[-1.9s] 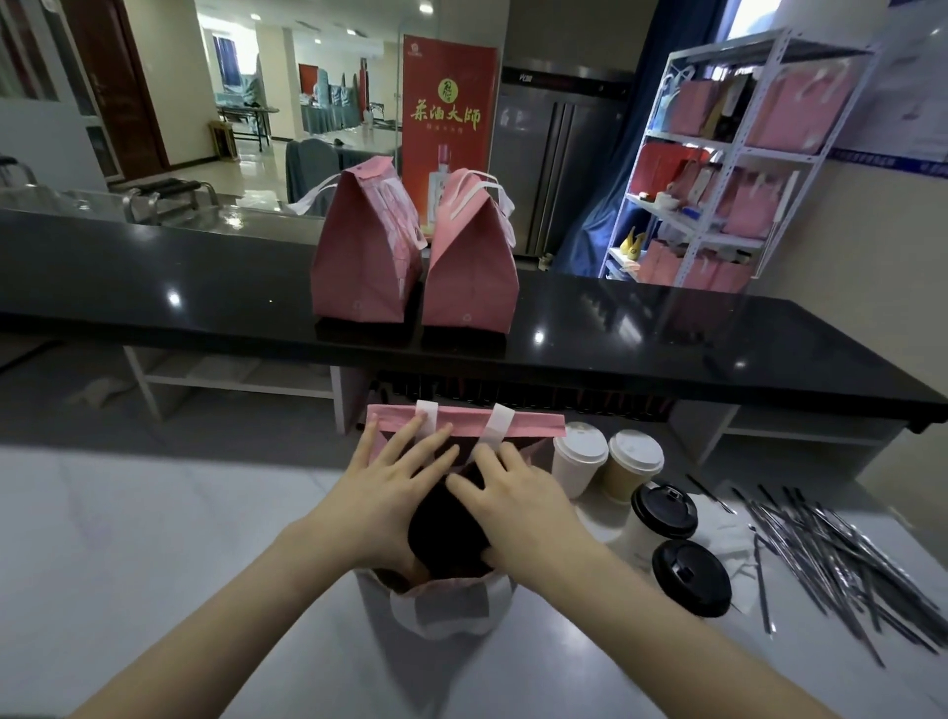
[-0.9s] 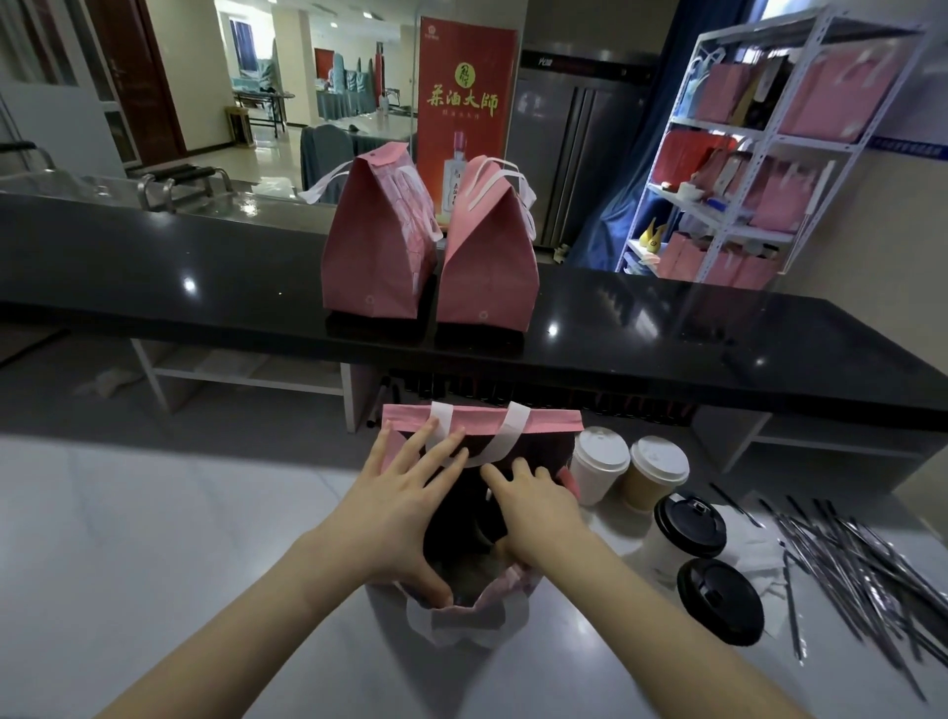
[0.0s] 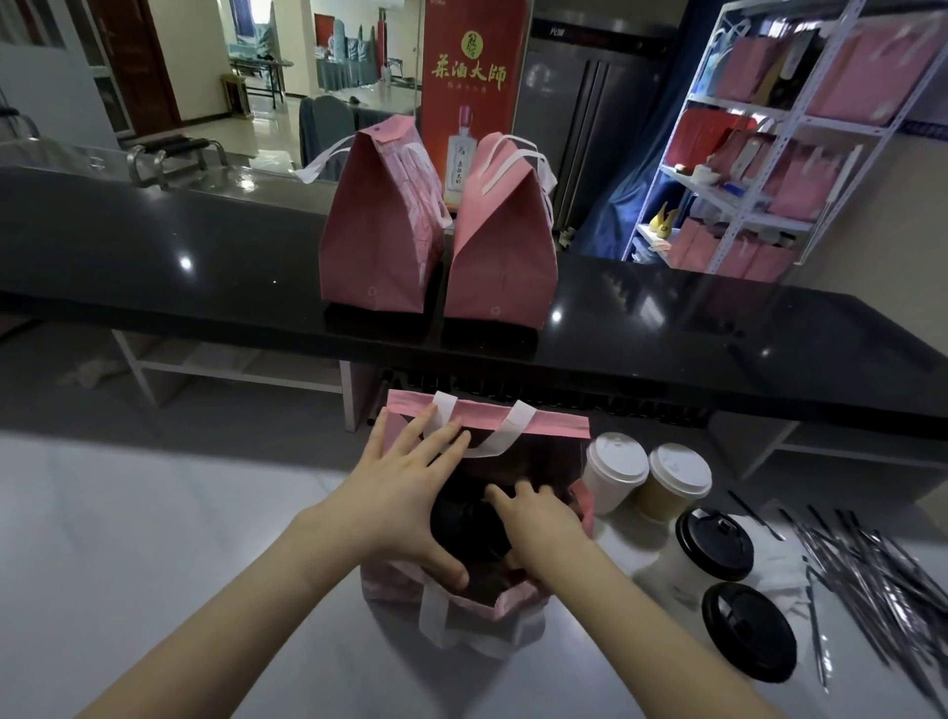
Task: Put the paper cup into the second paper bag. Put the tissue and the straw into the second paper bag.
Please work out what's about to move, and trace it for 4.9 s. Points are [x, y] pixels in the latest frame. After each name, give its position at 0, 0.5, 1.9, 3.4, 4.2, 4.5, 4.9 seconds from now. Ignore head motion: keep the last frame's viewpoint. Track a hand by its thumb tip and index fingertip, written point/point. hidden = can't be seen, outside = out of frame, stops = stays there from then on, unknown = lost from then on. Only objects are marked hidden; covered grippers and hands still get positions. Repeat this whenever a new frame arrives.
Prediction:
paper cup with black lid: [495, 526] [499, 500] hidden hidden hidden hidden hidden
white folded tissue: [775, 565] [775, 565] [775, 565] [784, 425] [481, 461] [487, 480] [482, 466]
left hand: [468, 575]/[472, 424] [477, 478]/[465, 389] [834, 545]/[832, 536] [765, 422]/[792, 405] [465, 499]/[461, 392] [468, 512]/[465, 394] [486, 474]/[470, 381]
right hand: [511, 549]/[488, 484] [497, 514]/[491, 461] [858, 592]/[849, 578] [803, 427]/[801, 397] [509, 448]/[487, 442] [504, 456]/[488, 452] [511, 449]/[497, 404]

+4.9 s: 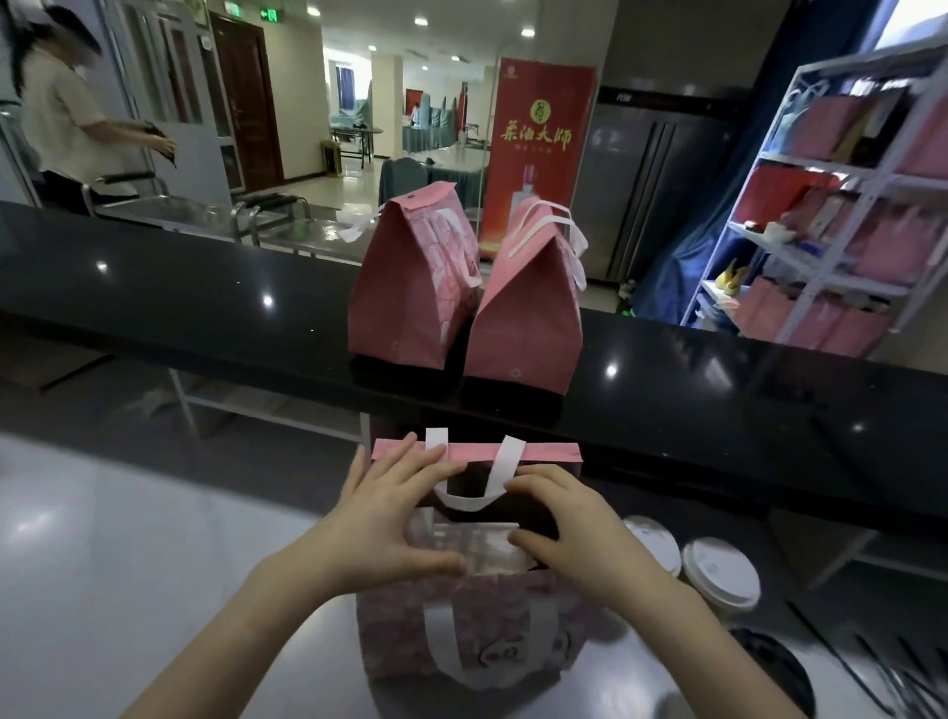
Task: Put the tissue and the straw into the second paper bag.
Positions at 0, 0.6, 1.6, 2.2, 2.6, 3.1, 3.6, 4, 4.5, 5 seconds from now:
pink cat-print bag with white handles: [474, 578] [474, 578] [474, 578] [474, 578] [474, 578] [474, 578] [474, 578] [474, 578] [482, 573] [484, 549]
wrapped black straws: hidden hidden outside outside outside [712, 536] [459, 495] [457, 525] hidden hidden
left hand: [469, 561]/[468, 452] [832, 590]/[827, 587] outside outside outside [700, 536]/[702, 525] [425, 518]/[434, 452] [397, 526]/[404, 509] [434, 595]/[436, 492] [445, 494]/[442, 412]
right hand: [507, 532]/[497, 479] [879, 623]/[862, 614] outside outside outside [738, 557]/[722, 540] [515, 498]/[488, 488] [508, 528]/[481, 522] [506, 552]/[499, 439] [554, 509]/[522, 419]

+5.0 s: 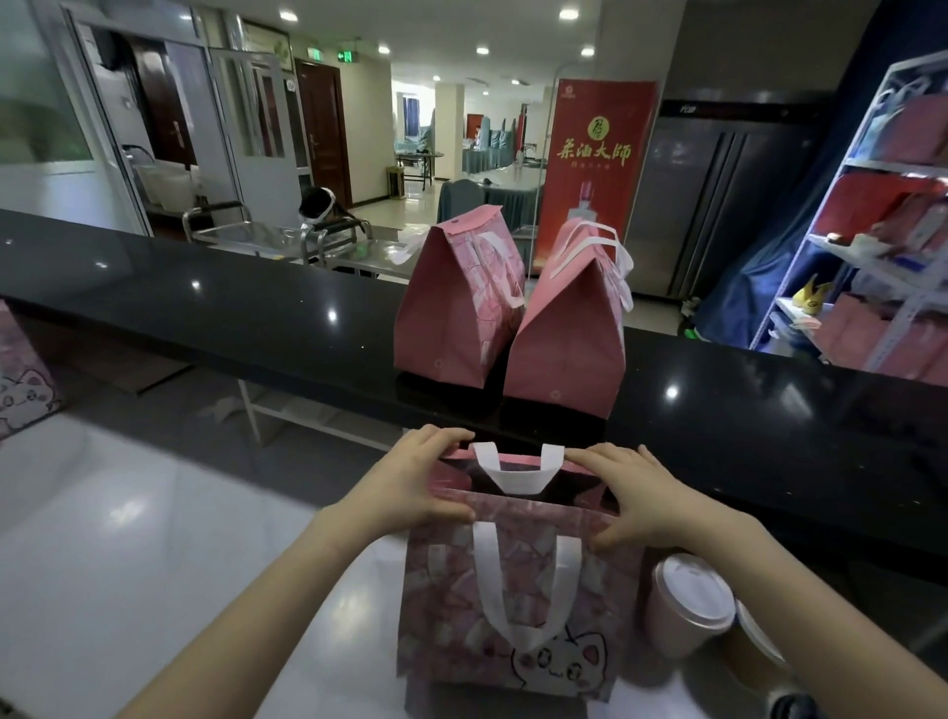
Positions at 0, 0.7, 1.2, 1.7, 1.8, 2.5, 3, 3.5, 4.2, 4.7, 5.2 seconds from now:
pink cat-print bag with white handles: [515, 575] [511, 593] [511, 590] [512, 596] [512, 597] [508, 606] [509, 612] [509, 620] [507, 613] [446, 600] [445, 610]
left hand: [476, 516]/[476, 433] [433, 511]/[452, 500] [411, 502]/[431, 501] [418, 527]/[425, 528] [419, 530]/[426, 532] [435, 526]/[451, 520] [505, 542]/[500, 519] [502, 540]/[501, 532] [425, 540]/[426, 528] [385, 591]/[366, 588] [413, 624]/[403, 612]
right hand: [588, 539]/[558, 443] [601, 535]/[582, 512] [609, 534]/[590, 521] [622, 541]/[603, 533] [623, 550]/[604, 540] [602, 547]/[584, 539] [539, 551]/[534, 533] [510, 541]/[501, 534] [605, 558]/[594, 544] [542, 522]/[546, 481] [471, 668]/[481, 611]

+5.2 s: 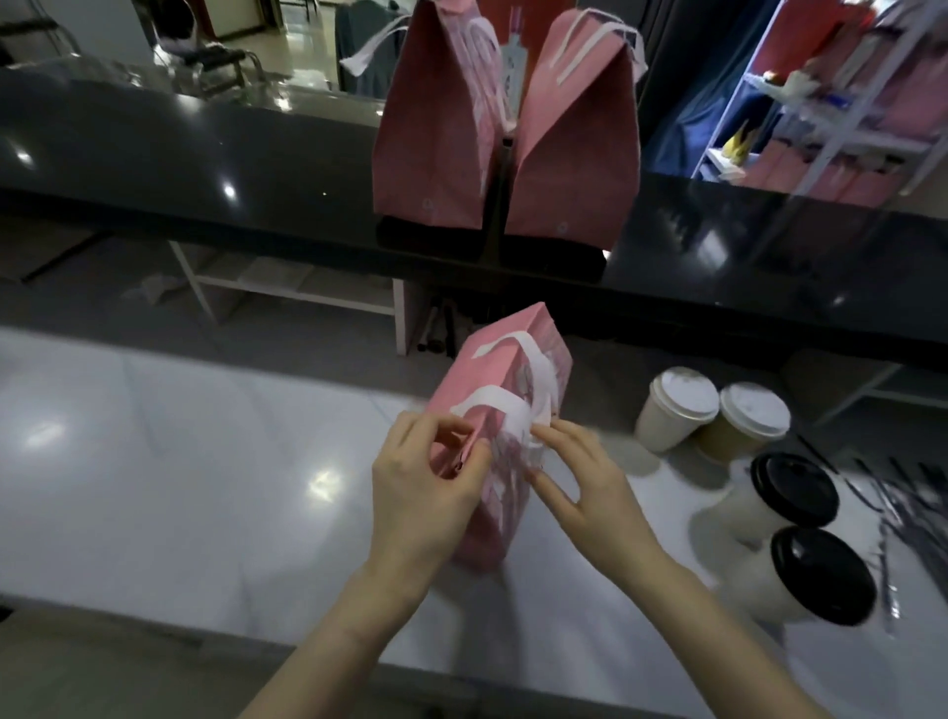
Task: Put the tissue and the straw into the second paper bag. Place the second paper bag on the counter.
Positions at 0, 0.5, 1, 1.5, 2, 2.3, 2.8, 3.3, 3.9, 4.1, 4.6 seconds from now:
pink cat-print bag with white handles: [496, 430] [502, 470] [490, 468] [427, 498] [242, 302] [184, 163] [259, 119] [296, 108] stops
left hand: [481, 440]/[471, 431] [529, 535]/[491, 479] [438, 592]/[416, 501] [354, 626]/[310, 526] [162, 439]/[19, 319] [116, 266]/outside [203, 185]/[152, 83] [245, 175]/[214, 91] outside outside outside
right hand: [530, 471]/[530, 426] [568, 539]/[575, 482] [525, 597]/[543, 501] [507, 605]/[499, 501] [351, 417]/[291, 273] [265, 260]/[192, 103] [283, 181]/[256, 73] [322, 177]/[308, 85] [102, 239]/[84, 226] outside outside

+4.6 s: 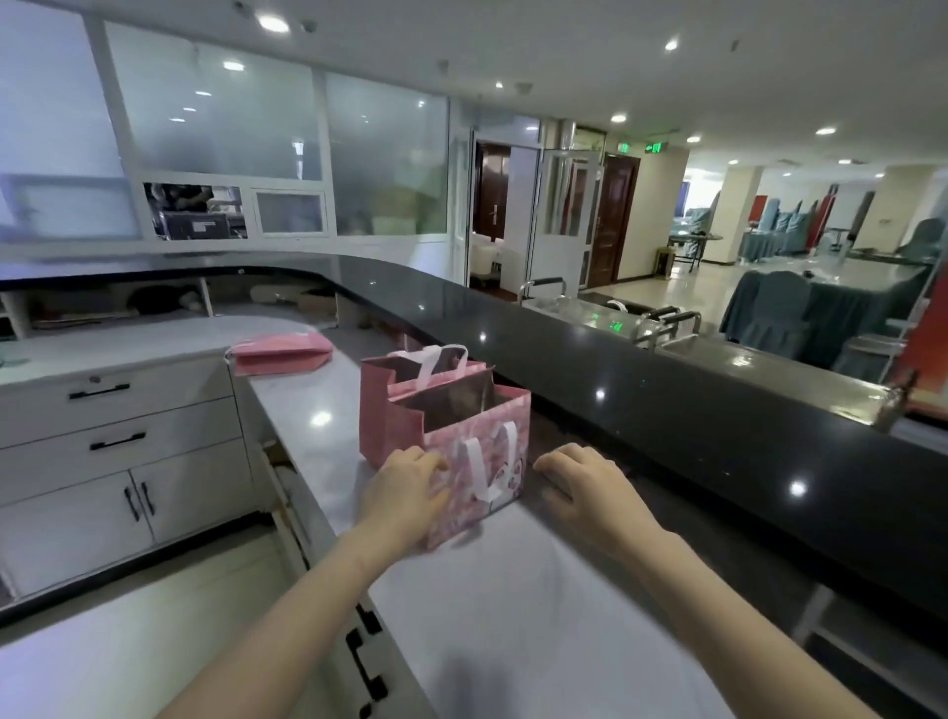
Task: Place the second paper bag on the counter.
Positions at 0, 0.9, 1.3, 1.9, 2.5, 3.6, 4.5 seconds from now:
pink cat-print bag with white handles: [467, 457] [469, 465] [609, 599] hidden hidden hidden hidden
left hand: [451, 478]/[448, 465] [446, 446]/[450, 444] [580, 546]/[581, 547] unknown
right hand: [544, 485]/[534, 464] [508, 443]/[504, 443] [665, 568]/[663, 568] unknown

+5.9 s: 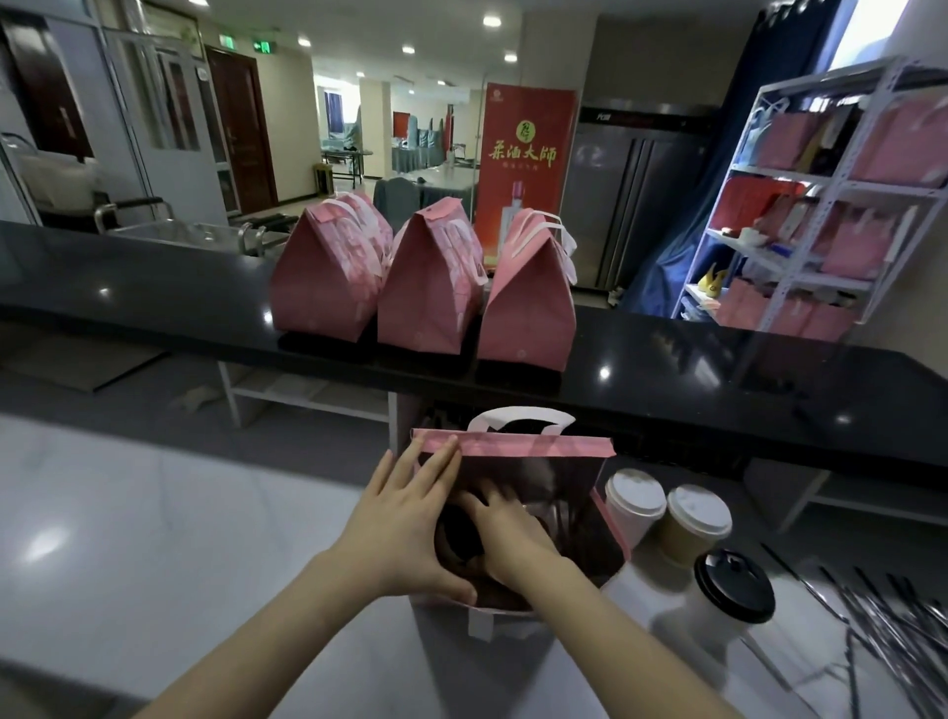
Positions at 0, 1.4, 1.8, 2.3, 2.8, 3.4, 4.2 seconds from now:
paper cup with black lid: [465, 531] [477, 538] [464, 544] [497, 542] stops
paper cup with black lid: [726, 597] [726, 597] [726, 597] [726, 597] [718, 582] [713, 538] [548, 533]
left hand: [479, 588]/[460, 438] [465, 559]/[452, 422] [469, 568]/[456, 428] [503, 541]/[519, 437] [521, 573]/[512, 452] [524, 594]/[514, 455] [521, 593]/[512, 454]
right hand: [473, 554]/[452, 489] [490, 555]/[464, 500] [472, 547]/[451, 513] [578, 537]/[571, 511] [685, 593]/[700, 538] [715, 579]/[706, 494] [554, 570]/[525, 485]

